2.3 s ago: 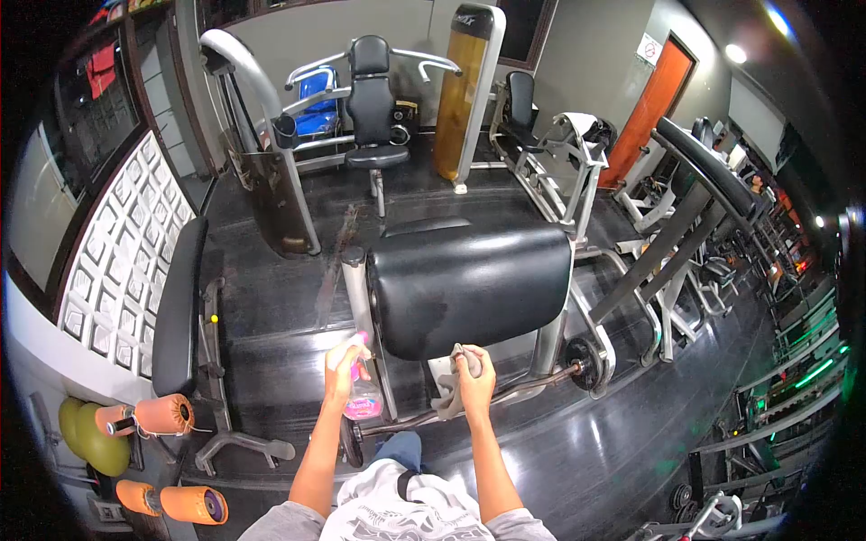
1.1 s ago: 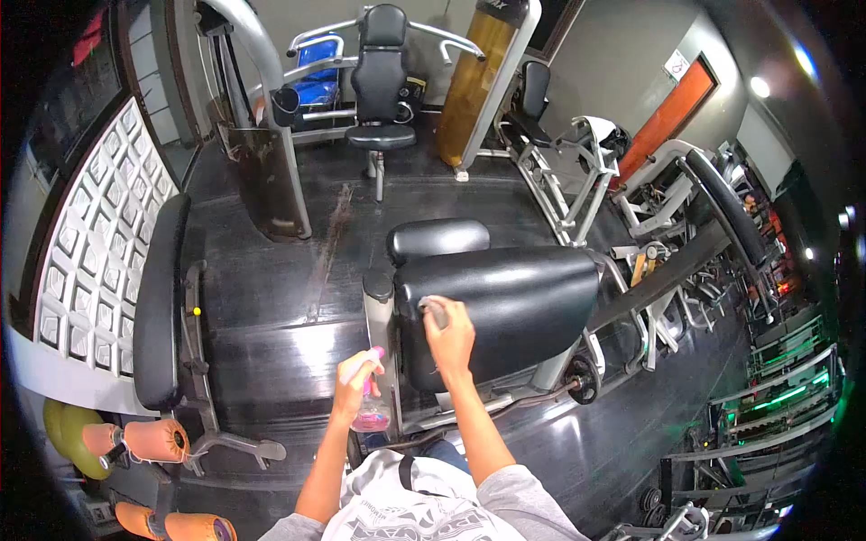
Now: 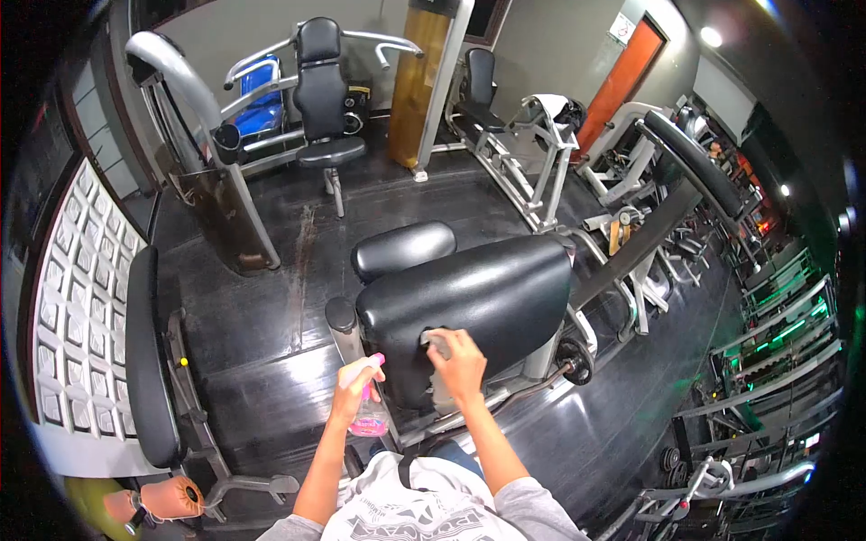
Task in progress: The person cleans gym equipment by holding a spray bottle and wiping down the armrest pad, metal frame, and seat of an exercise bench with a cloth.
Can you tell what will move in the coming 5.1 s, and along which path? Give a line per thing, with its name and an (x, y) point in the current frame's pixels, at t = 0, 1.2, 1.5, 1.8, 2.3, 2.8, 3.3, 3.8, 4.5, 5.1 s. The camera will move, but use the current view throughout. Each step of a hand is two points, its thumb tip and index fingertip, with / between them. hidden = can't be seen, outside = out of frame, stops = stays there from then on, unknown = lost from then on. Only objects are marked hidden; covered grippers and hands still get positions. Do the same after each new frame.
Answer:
pink spray bottle: (368, 407) (423, 409) (431, 413) (451, 390) (482, 366) (503, 350) (511, 345) stops
gray cleaning cloth: (436, 344) (456, 334) (501, 304) (478, 329) (502, 306) (541, 290) (560, 289) (558, 291) (568, 281) (561, 310)
left hand: (371, 360)/(382, 360) (414, 366)/(421, 372) (422, 365)/(431, 370) (446, 342)/(452, 344) (487, 325)/(487, 321) (509, 320)/(506, 325) (526, 316)/(521, 318) (517, 318)/(515, 323) stops
right hand: (433, 345)/(436, 330) (453, 335)/(454, 322) (497, 300)/(499, 290) (475, 330)/(477, 316) (500, 308)/(502, 296) (538, 287)/(541, 279) (554, 286)/(557, 278) (553, 289)/(556, 279) (564, 275)/(569, 268) (563, 293)/(562, 292)

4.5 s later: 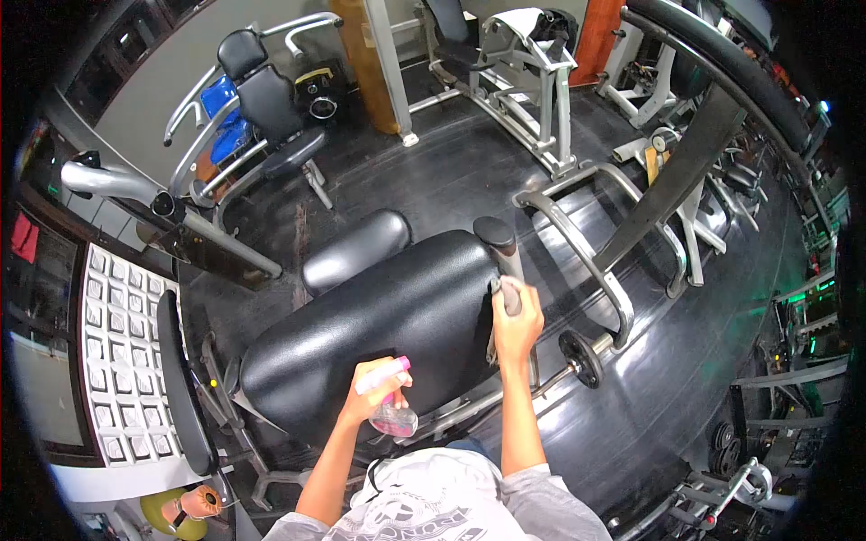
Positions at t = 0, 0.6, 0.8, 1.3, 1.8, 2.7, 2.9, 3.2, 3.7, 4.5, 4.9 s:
pink spray bottle: (392, 407) (394, 408) (393, 409) (395, 408) (395, 408) (397, 429) (388, 433) (358, 451) (333, 463) (324, 464) (307, 476)
gray cleaning cloth: (506, 298) (514, 330) (513, 339) (508, 318) (517, 320) (496, 337) (449, 354) (447, 365) (396, 390) (421, 403) (388, 383)
left hand: (402, 375)/(404, 380) (403, 375)/(403, 381) (403, 374)/(403, 380) (402, 375)/(403, 379) (403, 374)/(404, 378) (419, 381)/(416, 392) (405, 391)/(403, 398) (361, 415)/(364, 417) (332, 429)/(336, 430) (328, 426)/(334, 430) (309, 444)/(316, 445)
right hand: (501, 289)/(509, 276) (515, 306)/(518, 300) (518, 311)/(519, 304) (502, 313)/(508, 302) (510, 311)/(517, 303) (488, 330)/(497, 322) (442, 351)/(448, 339) (442, 364)/(446, 352) (393, 391)/(392, 378) (415, 393)/(421, 385) (381, 376)/(386, 366)

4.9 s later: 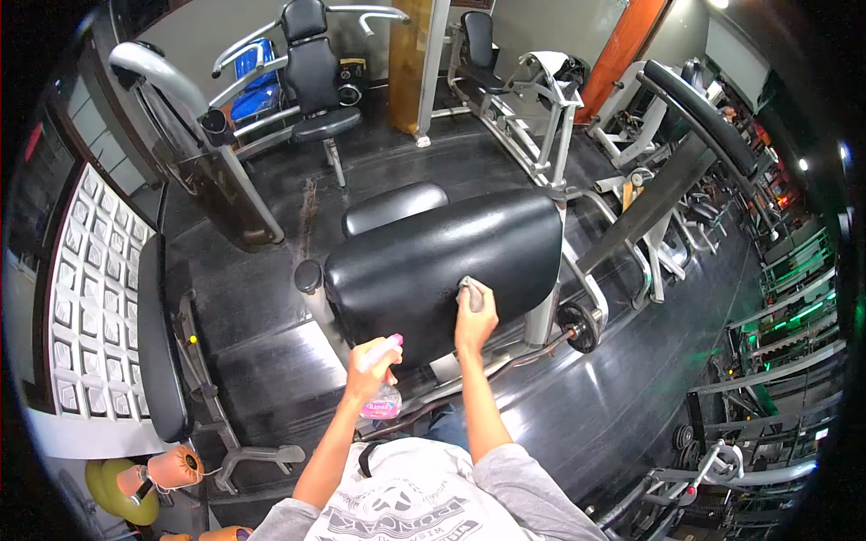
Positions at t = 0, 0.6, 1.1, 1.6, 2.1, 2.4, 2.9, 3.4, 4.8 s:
pink spray bottle: (382, 391) (332, 398) (323, 397) (313, 406) (316, 416) (312, 421) (312, 419) (308, 418) (355, 405)
gray cleaning cloth: (471, 293) (457, 299) (432, 309) (389, 321) (374, 346) (353, 324) (394, 326) (386, 351) (416, 341)
left hand: (395, 348)/(398, 352) (331, 360)/(339, 358) (322, 359)/(330, 356) (314, 368)/(320, 369) (312, 377)/(320, 377) (307, 383)/(314, 386) (309, 382)/(316, 384) (306, 382)/(312, 384) (360, 370)/(365, 372)
right hand: (466, 286)/(471, 279) (450, 292)/(458, 285) (427, 306)/(432, 295) (385, 320)/(384, 309) (374, 348)/(366, 335) (350, 324)/(349, 311) (347, 325)/(340, 314) (387, 352)/(382, 339) (413, 342)/(413, 328)

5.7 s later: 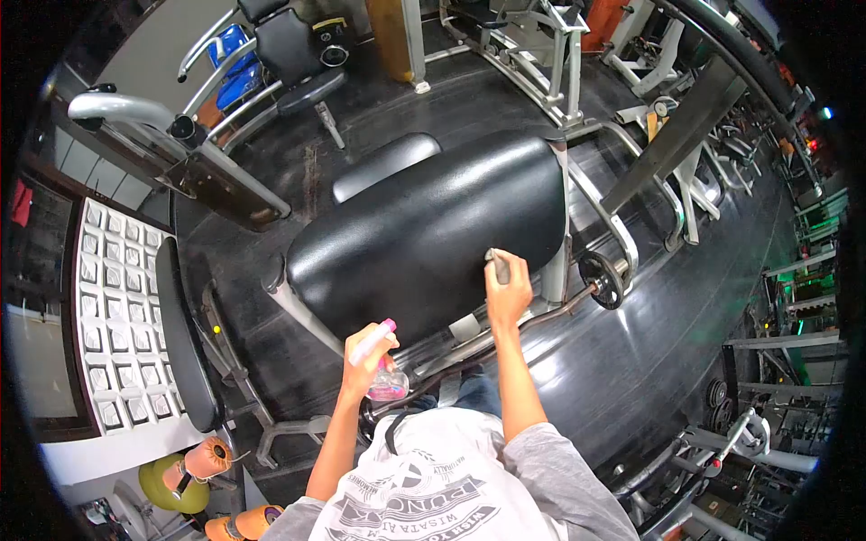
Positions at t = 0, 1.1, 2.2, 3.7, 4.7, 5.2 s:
pink spray bottle: (386, 371) (453, 321) (489, 298) (503, 296) (484, 331) (442, 360)
gray cleaning cloth: (498, 266) (534, 250) (542, 250) (560, 241) (536, 285) (482, 292)
left hand: (390, 335)/(393, 340) (457, 284)/(456, 292) (496, 264)/(492, 272) (511, 272)/(511, 275) (496, 289)/(495, 297) (445, 324)/(444, 329)
right hand: (493, 260)/(498, 250) (529, 249)/(534, 239) (536, 249)/(542, 239) (557, 235)/(560, 231) (532, 281)/(538, 271) (479, 292)/(481, 280)

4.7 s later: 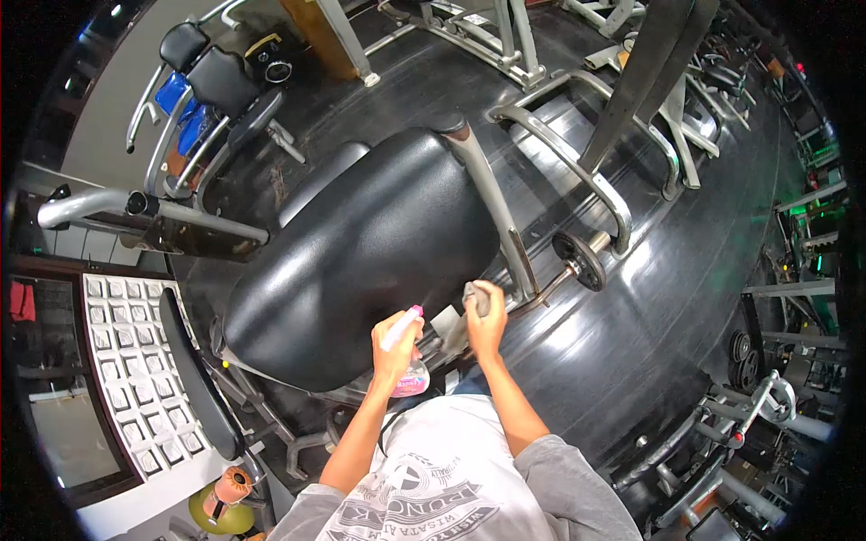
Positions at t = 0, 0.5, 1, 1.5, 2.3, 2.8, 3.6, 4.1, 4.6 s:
pink spray bottle: (410, 365) (372, 399) (338, 415) (313, 429) (301, 445) (293, 441) (288, 441) stops
gray cleaning cloth: (476, 298) (408, 319) (403, 323) (408, 318) (332, 380) (326, 380) (332, 394) (326, 399) (335, 371)
left hand: (417, 319)/(420, 325) (367, 364)/(371, 366) (324, 389)/(333, 392) (320, 421)/(326, 419) (291, 429)/(298, 429) (284, 425)/(293, 425) (282, 425)/(288, 426) (275, 425)/(282, 427) (274, 427)/(283, 428)
right hand: (470, 293)/(477, 281) (406, 319)/(404, 308) (396, 320)/(400, 309) (403, 312)/(407, 302) (330, 376)/(326, 368) (322, 378)/(321, 371) (333, 394)/(323, 386) (328, 401)/(317, 392) (309, 380)/(312, 375)

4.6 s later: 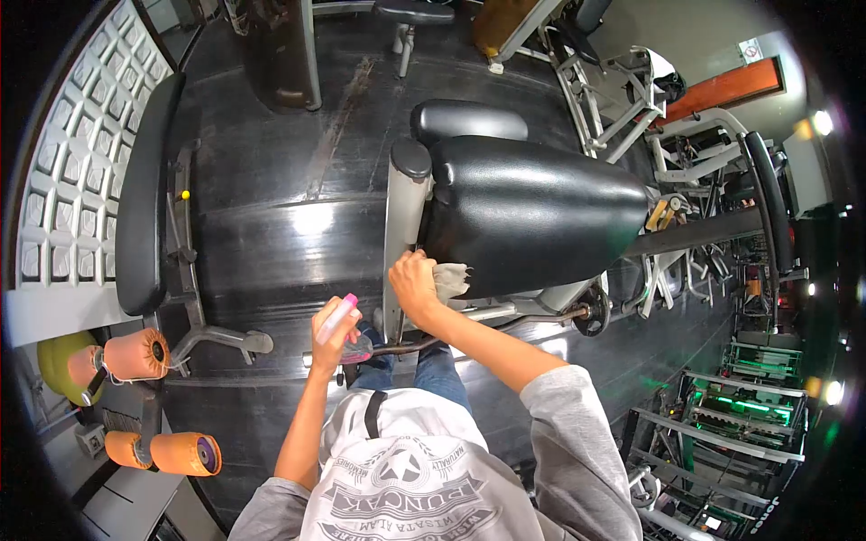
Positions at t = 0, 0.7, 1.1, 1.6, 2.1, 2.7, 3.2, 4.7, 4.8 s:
pink spray bottle: (352, 338) (346, 340) (365, 336) (377, 338) (400, 334) (412, 337) (434, 339) (543, 295) (548, 292)
gray cleaning cloth: (451, 280) (424, 345) (398, 304) (435, 313) (448, 299) (455, 299) (482, 300) (543, 285) (568, 284)
left hand: (355, 307)/(355, 313) (347, 311)/(349, 317) (375, 308)/(374, 313) (385, 310)/(385, 314) (413, 311)/(408, 314) (426, 312)/(419, 316) (447, 315)/(441, 318) (556, 270)/(546, 276) (562, 269)/(551, 274)
right hand: (403, 273)/(407, 270) (425, 309)/(424, 308) (425, 290)/(413, 280) (461, 297)/(461, 301) (443, 298)/(456, 285) (453, 300)/(463, 290) (489, 292)/(494, 293) (539, 283)/(549, 281) (571, 279)/(575, 279)

